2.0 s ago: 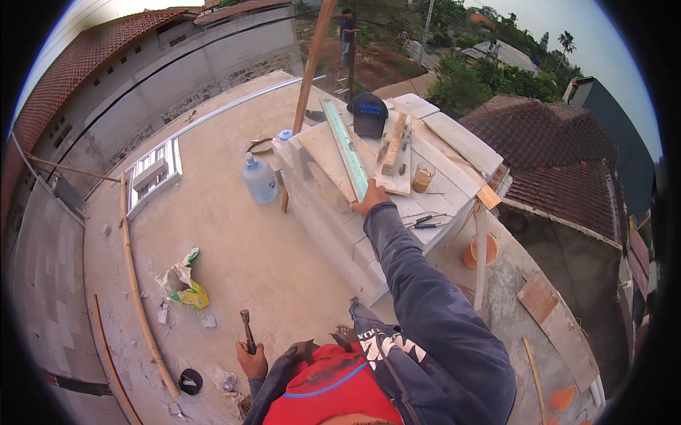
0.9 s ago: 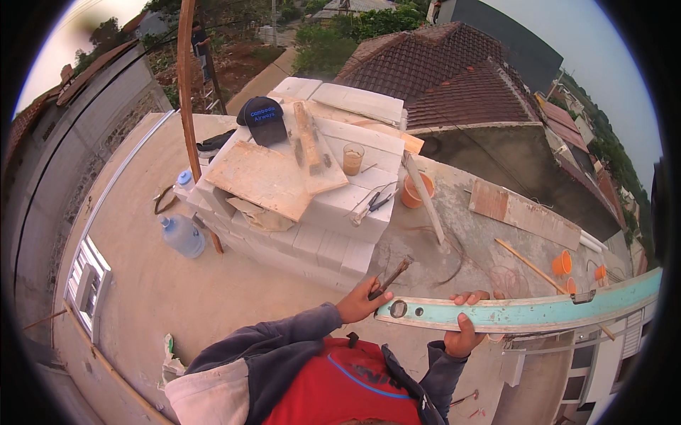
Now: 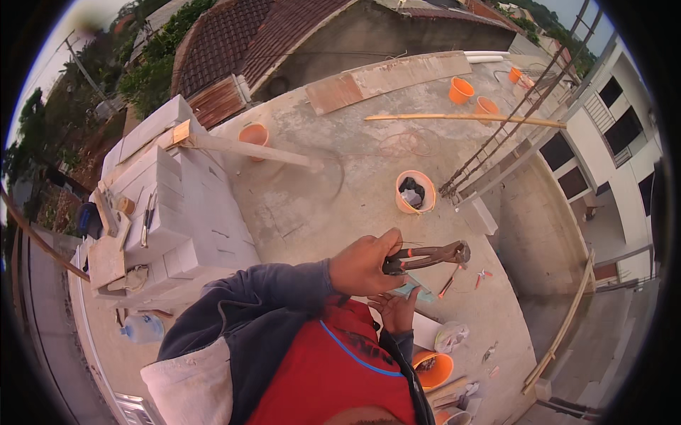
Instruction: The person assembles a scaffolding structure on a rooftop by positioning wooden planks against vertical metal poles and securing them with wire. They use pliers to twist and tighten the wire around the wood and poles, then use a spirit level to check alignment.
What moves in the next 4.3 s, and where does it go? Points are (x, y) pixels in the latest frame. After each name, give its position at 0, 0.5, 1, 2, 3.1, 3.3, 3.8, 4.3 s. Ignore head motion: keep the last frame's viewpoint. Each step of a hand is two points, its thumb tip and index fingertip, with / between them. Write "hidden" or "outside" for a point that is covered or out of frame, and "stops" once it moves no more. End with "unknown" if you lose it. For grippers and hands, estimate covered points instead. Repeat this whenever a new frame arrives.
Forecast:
turquoise spirit level: (404, 287) (434, 271) (566, 211) (543, 141) (521, 148) (522, 147) (519, 144) (539, 143)
dark metal pincer pliers: (426, 256) (489, 232) (486, 137) (559, 102) (560, 107) (558, 106) (559, 105) (564, 127)
left hand: (405, 280)/(389, 255) (472, 242)/(467, 216) (487, 151)/(476, 142) (561, 121)/(553, 107) (558, 123)/(550, 104) (555, 123)/(548, 103) (557, 120)/(551, 106) (557, 140)/(555, 132)
right hand: (417, 288)/(388, 282) (425, 271)/(440, 262) (560, 211)/(557, 210) (548, 145)/(538, 144) (527, 152)/(521, 150) (529, 151)/(520, 150) (526, 150)/(520, 149) (546, 155)/(543, 151)

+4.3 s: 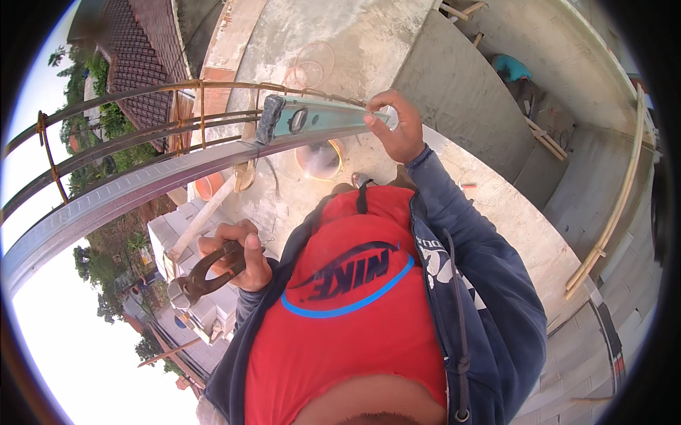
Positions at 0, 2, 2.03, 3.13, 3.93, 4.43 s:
turquoise spirit level: (325, 117) (318, 110) (318, 110) (292, 112) (293, 105) (289, 100)
dark metal pincer pliers: (208, 274) (438, 161) (433, 158) (341, 116) (336, 119) (337, 114)
left hand: (259, 232)/(231, 243) (309, 139)/(301, 133) (309, 138)/(301, 132) (304, 133)/(294, 126) (298, 135)/(286, 127) (296, 137)/(284, 128)
right hand: (360, 130)/(364, 105) (420, 149)/(419, 149) (411, 145)/(410, 145) (311, 134)/(309, 128) (311, 136)/(308, 132) (310, 132)/(303, 125)

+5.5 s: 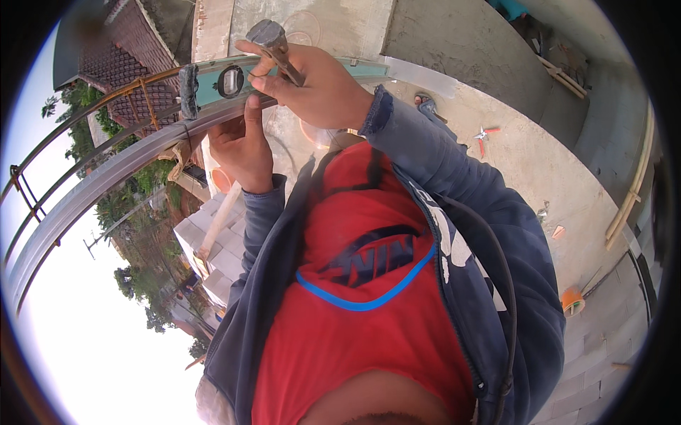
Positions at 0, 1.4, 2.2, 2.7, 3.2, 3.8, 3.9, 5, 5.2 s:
turquoise spirit level: (255, 79) (276, 72) stops
dark metal pincer pliers: (279, 53) (337, 47) (409, 132) (373, 125) (398, 157) (412, 157) (412, 157) (411, 156) (393, 151)
left hand: (253, 99)/(233, 92) (257, 102)/(230, 93) (391, 136)/(398, 128) (371, 123)/(379, 125) (399, 155)/(404, 158) (412, 154)/(417, 158) (412, 153)/(417, 157) (413, 155)/(417, 158) (395, 152)/(399, 155)
right hand: (259, 84)/(259, 82) (307, 69)/(306, 67) (384, 128)/(385, 124) (390, 130)/(397, 111) (428, 87)/(427, 69) (426, 89)/(423, 69) (425, 90)/(423, 69) (426, 87)/(423, 68) (428, 92)/(426, 67)

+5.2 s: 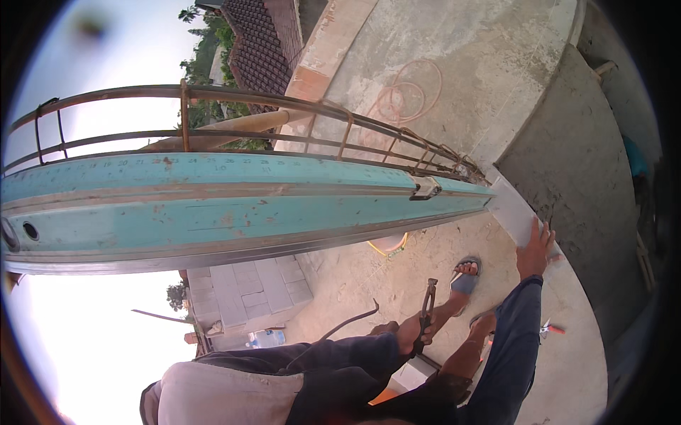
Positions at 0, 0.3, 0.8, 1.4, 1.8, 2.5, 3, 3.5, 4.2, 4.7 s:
dark metal pincer pliers: (427, 311) (392, 308) (399, 315) (401, 316) (401, 313) (421, 381) outside outside outside outside
left hand: (429, 313)/(430, 322) (397, 314)/(398, 321) (408, 321)/(405, 327) (410, 320)/(408, 325) (407, 317)/(407, 325) (395, 374)/(410, 367) outside/(340, 414) (312, 415)/(323, 400) (306, 412)/(317, 402) (301, 405)/(311, 396)
right hand: (520, 252)/(537, 217) (522, 245)/(535, 213) (517, 247)/(535, 212) (516, 250)/(536, 211) (516, 254)/(536, 231) (411, 380)/(410, 368) outside outside outside outside

